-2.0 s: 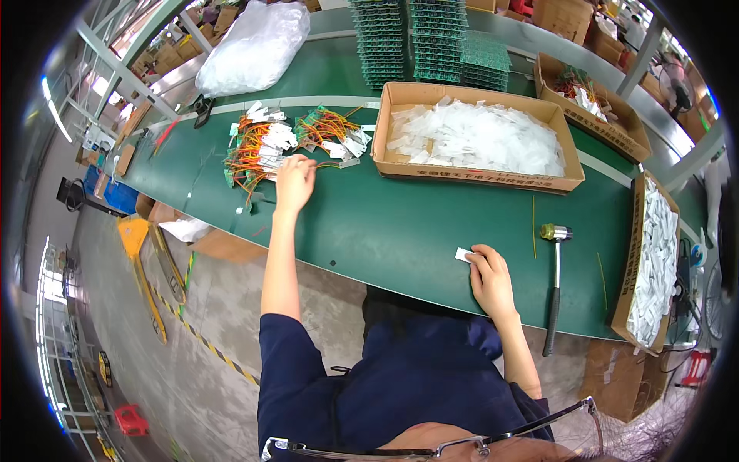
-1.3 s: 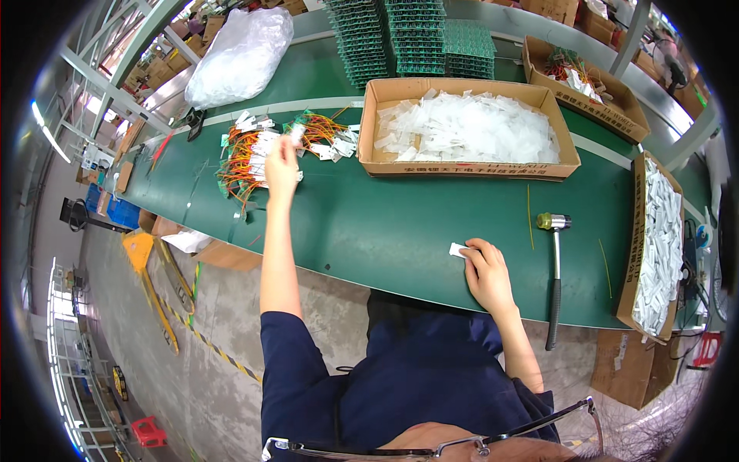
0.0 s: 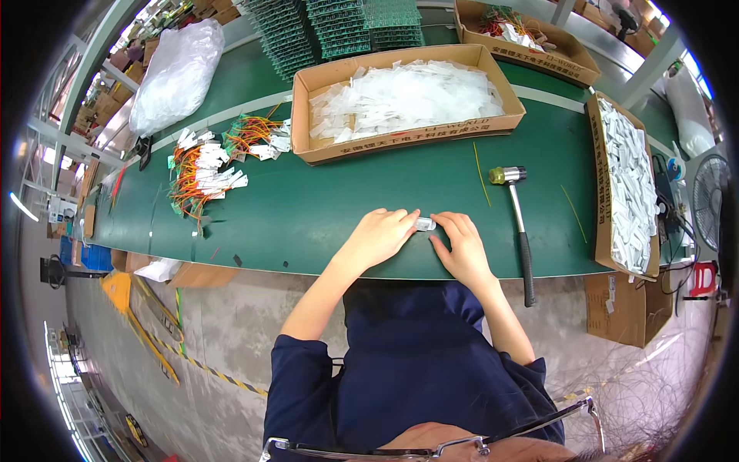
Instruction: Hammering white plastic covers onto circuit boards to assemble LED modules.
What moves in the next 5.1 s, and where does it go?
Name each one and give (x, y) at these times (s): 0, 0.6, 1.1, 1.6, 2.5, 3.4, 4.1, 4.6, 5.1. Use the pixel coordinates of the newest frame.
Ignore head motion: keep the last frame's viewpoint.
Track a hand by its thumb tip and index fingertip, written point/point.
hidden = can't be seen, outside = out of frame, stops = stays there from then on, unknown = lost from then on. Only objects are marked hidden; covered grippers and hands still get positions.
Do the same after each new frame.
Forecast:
LED circuit board with wires: (420, 224) (417, 226) (403, 227) stops
left hand: (414, 231)/(418, 214) (414, 234)/(413, 216) (390, 239)/(393, 230) (398, 240)/(400, 231) (398, 236)/(398, 230) (400, 238)/(403, 222) stops
right hand: (434, 238)/(434, 217) (433, 237)/(428, 225) (430, 238)/(427, 227) (429, 240)/(416, 224) (426, 244)/(417, 230) stops

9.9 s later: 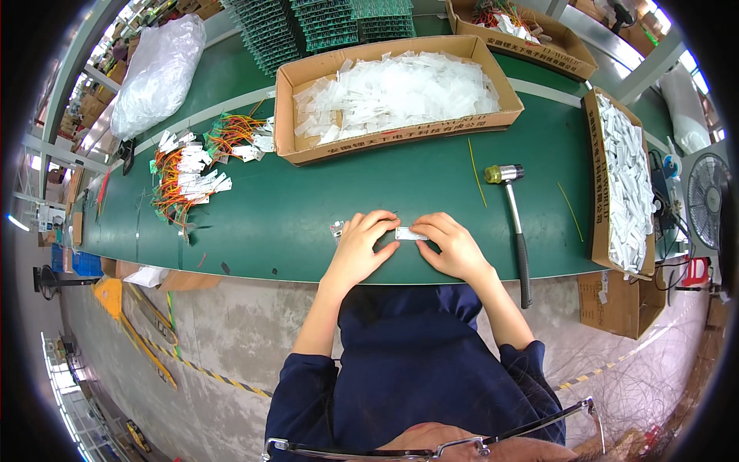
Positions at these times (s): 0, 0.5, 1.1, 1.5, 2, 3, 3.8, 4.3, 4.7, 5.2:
mallet with black grip: (517, 229) (517, 229) (517, 229) (517, 229) (517, 229) (517, 229) (517, 228) (469, 268) (449, 267) (523, 232)
translucent plastic cover: hidden hidden hidden (442, 103) (407, 233) stops
right hand: (421, 243)/(415, 230) (422, 243)/(417, 230) (417, 100)/(423, 91) (439, 108)/(437, 95) (422, 240)/(415, 231) (421, 240)/(413, 229) (518, 254)/(528, 245) (487, 293)/(489, 271) (472, 291)/(471, 269) (524, 254)/(529, 241)

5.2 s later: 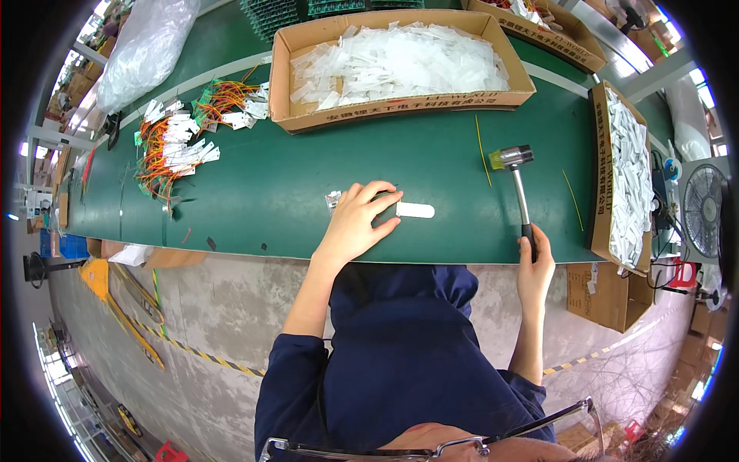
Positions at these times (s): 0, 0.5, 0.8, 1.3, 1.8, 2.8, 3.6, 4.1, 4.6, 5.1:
white plastic module base: (416, 210) (416, 210) (412, 204) (518, 6) (531, 15) hidden hidden hidden hidden hidden
LED circuit board with wires: (397, 208) (393, 209) (393, 196) (502, 39) (525, 7) hidden hidden hidden hidden hidden
translucent plastic cover: (416, 210) (416, 210) (412, 204) (518, 6) (531, 15) hidden hidden hidden hidden hidden
left hand: (394, 221)/(399, 197) (392, 223)/(394, 196) (388, 221)/(390, 199) (335, 221)/(339, 214) (321, 233)/(327, 225) (333, 216)/(334, 208) (339, 214)/(342, 207) (239, 199)/(238, 193) (222, 158)/(216, 154) (167, 145)/(166, 144)
right hand: (525, 238)/(529, 225) (528, 232)/(536, 217) (417, 219)/(417, 197) (520, 20)/(529, 31) (526, 16)/(537, 21) (619, 178)/(617, 172) (431, 218)/(425, 193) (428, 217)/(427, 200) stops

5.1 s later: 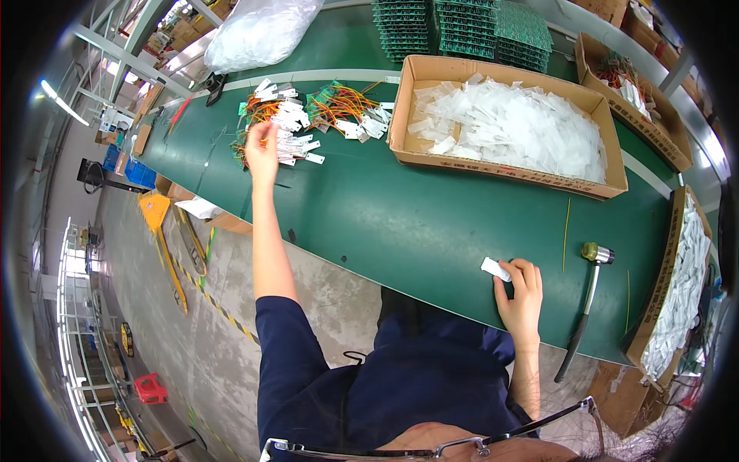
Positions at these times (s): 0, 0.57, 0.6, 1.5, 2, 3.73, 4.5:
white plastic module base: (495, 269) (494, 269) (495, 268) (498, 275) (499, 272) (479, 272) hidden
LED circuit board with wires: (271, 127) (255, 150) (262, 154) (436, 255) (431, 257) (465, 265) (466, 267)
left hand: (274, 127)/(273, 125) (228, 100)/(235, 93) (235, 99)/(243, 93) (499, 280)/(497, 268) (482, 280)/(489, 272) (459, 269)/(458, 265) (461, 268)/(469, 260)
right hand: (498, 279)/(503, 264) (497, 278)/(503, 264) (497, 278)/(503, 264) (497, 284)/(506, 269) (499, 284)/(499, 276) (487, 295)/(479, 274) unknown

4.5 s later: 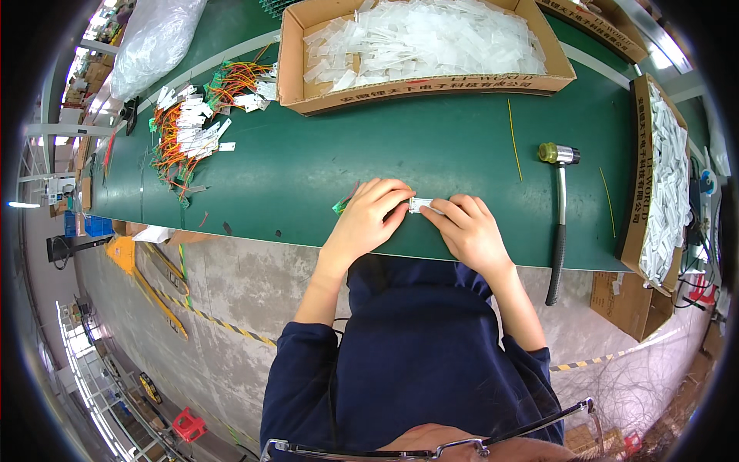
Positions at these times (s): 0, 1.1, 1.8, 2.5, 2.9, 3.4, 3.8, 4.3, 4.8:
translucent plastic cover: hidden hidden hidden hidden hidden hidden hidden (439, 173) (474, 193)

